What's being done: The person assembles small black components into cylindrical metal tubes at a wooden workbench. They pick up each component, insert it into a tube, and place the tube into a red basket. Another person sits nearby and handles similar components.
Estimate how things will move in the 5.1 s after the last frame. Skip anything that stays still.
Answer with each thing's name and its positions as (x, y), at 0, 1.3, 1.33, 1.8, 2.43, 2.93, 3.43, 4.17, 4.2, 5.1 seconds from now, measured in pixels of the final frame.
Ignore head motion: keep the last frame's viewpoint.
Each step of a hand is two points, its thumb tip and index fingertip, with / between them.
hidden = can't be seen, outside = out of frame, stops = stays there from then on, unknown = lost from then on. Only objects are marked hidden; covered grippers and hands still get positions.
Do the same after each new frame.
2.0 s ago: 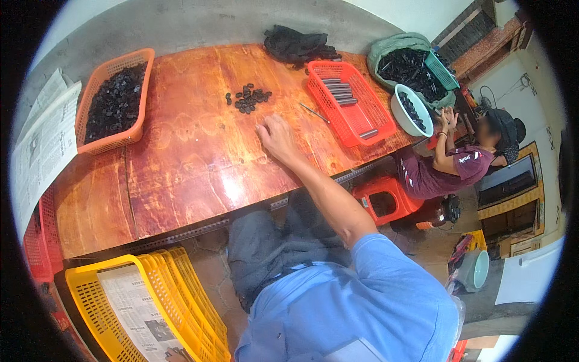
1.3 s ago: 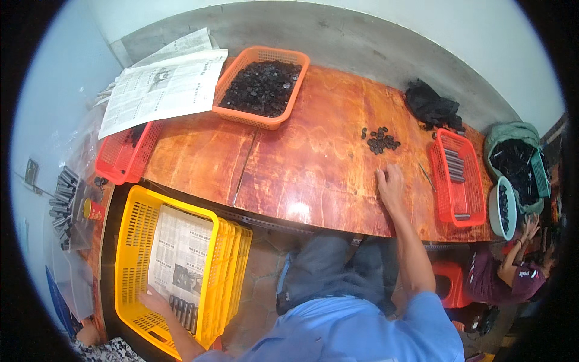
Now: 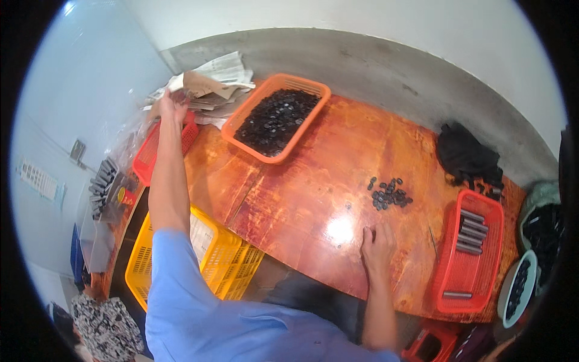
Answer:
black fabric pouch with strap: (466, 156) (457, 155) (457, 155) (500, 122) (467, 143) (447, 163) (447, 169) (446, 168) (445, 168) (437, 173)
newspaper sheet: (197, 85) (210, 94) stops
left hand: (166, 89)/(176, 84) (204, 120)/(213, 123) (204, 120)/(214, 123) (204, 122)/(211, 123) (212, 117)/(224, 120) (214, 118)/(227, 120) (212, 119)/(224, 122) (216, 119)/(229, 122) stops
right hand: (368, 229)/(373, 232) (478, 163)/(480, 169) (479, 160)/(480, 165) (521, 66)/(518, 65) (491, 112)/(489, 116) (476, 168)/(475, 156) (471, 161)/(469, 155) (465, 163)/(458, 147) (466, 163)/(459, 147) (446, 174)/(444, 165)

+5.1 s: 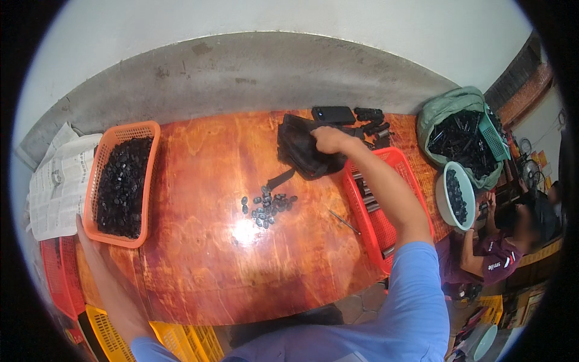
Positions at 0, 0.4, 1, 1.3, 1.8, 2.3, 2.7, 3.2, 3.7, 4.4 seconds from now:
black fabric pouch with strap: (309, 147) (316, 148) (316, 148) (316, 148) (313, 157) (320, 137) (325, 133) stops
black smartphone: (333, 115) (333, 114) (330, 116) (332, 116) (293, 129) (311, 111) (461, 163) (473, 293) (475, 319) (472, 314)
left hand: (78, 213)/(90, 205) (78, 215)/(91, 208) (75, 218)/(86, 211) (78, 214)/(90, 207) (79, 212)/(91, 207) (82, 209)/(93, 201) (81, 210)/(89, 206) (79, 205)/(87, 198) (73, 198)/(83, 194) (77, 208)/(86, 208)
right hand: (319, 144)/(313, 135) (340, 117)/(344, 113) (339, 128)/(341, 108) (340, 126)/(337, 108) (302, 146)/(299, 110) (326, 123)/(323, 101) (446, 176)/(472, 152) (488, 295)/(482, 292) (487, 310)/(483, 307) (483, 306)/(480, 303)

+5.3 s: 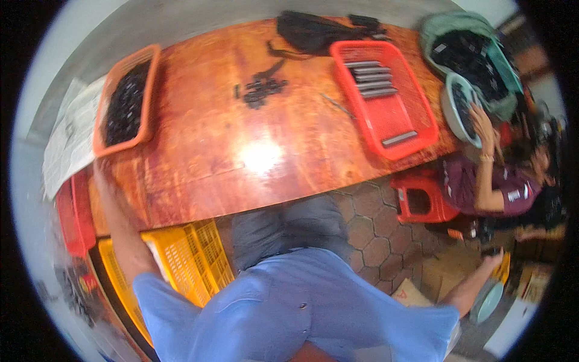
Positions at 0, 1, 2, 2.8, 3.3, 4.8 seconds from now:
gray metal tube: (399, 138) (399, 138) (399, 138) (394, 130) (367, 120) (240, 134)
thin metal tool: (338, 106) (338, 106) (338, 106) (338, 106) (338, 106) (327, 104)
left hand: (95, 160)/(98, 154) (103, 153)/(113, 151) (97, 175)/(91, 177) (115, 177)/(111, 176) (281, 182)/(276, 159) (237, 128)/(241, 116)
right hand: (502, 245)/(498, 240) (502, 218)/(500, 219) (501, 215)/(499, 212) (397, 130)/(395, 126) (370, 111)/(368, 97) (325, 111)/(326, 102)

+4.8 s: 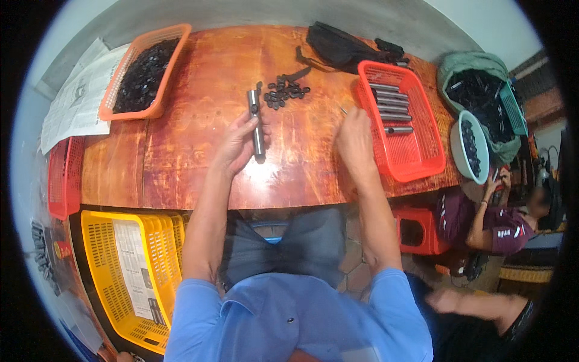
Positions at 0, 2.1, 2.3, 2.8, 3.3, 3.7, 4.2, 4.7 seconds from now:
gray metal tube: (256, 125) (271, 136) (271, 137) (269, 138) (270, 138) (269, 134) stops
thin metal tool: (349, 118) (290, 141) hidden hidden hidden hidden hidden (308, 146)
left hand: (255, 117)/(261, 106) (272, 133)/(278, 119) (272, 137)/(280, 117) (273, 136)/(282, 115) (275, 137)/(282, 117) (272, 134)/(279, 114) (270, 134)/(274, 114) (265, 126)/(275, 113)
right hand: (346, 124)/(350, 116) (279, 135)/(277, 129) (276, 140)/(272, 132) (277, 141)/(272, 134) (273, 148)/(268, 135) (270, 149)/(264, 134) (261, 143)/(256, 132) (299, 142)/(297, 135)

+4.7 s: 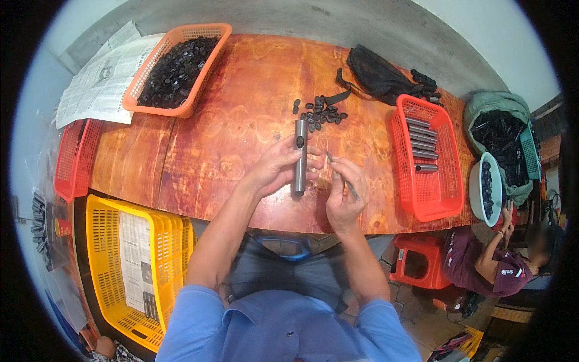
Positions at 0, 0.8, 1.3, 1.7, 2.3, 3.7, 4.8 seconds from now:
gray metal tube: (300, 156) (299, 154) (287, 142) (288, 144) (295, 146) (302, 153) (282, 156)
thin metal tool: (342, 176) (365, 161) (374, 156) stops
small black oval component: hidden hidden hidden (337, 121) (333, 151) (307, 141) hidden
left hand: (302, 149)/(311, 135) (302, 147)/(308, 135) (281, 129)/(293, 122) (283, 130)/(293, 122) (294, 136)/(302, 129) (305, 149)/(314, 132) (281, 131)/(298, 135)
right hand: (334, 170)/(335, 163) (346, 160)/(344, 149) (378, 158)/(378, 150) (341, 138)/(333, 120) (328, 153)/(331, 143) (313, 147)/(313, 134) (307, 168)/(308, 163)

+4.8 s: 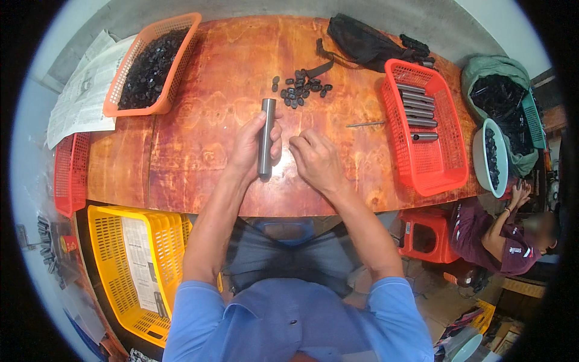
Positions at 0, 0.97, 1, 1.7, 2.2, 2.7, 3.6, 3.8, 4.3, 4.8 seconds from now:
gray metal tube: (266, 138) (283, 152) (283, 151) (274, 147) (283, 151) (284, 153) (281, 149) stops
left hand: (261, 112)/(281, 114) (288, 137)/(296, 131) (289, 139)/(295, 129) (288, 154)/(292, 134) (292, 160)/(295, 143) (292, 161)/(291, 146) (291, 155)/(287, 141) stops
right hand: (295, 147)/(295, 142) (308, 128)/(306, 127) (310, 127)/(306, 126) (309, 143)/(304, 134) (312, 149)/(309, 144) (293, 118)/(298, 116) (293, 115)/(300, 110) (290, 119)/(299, 114) (288, 113)/(295, 108) (292, 116)/(296, 111)

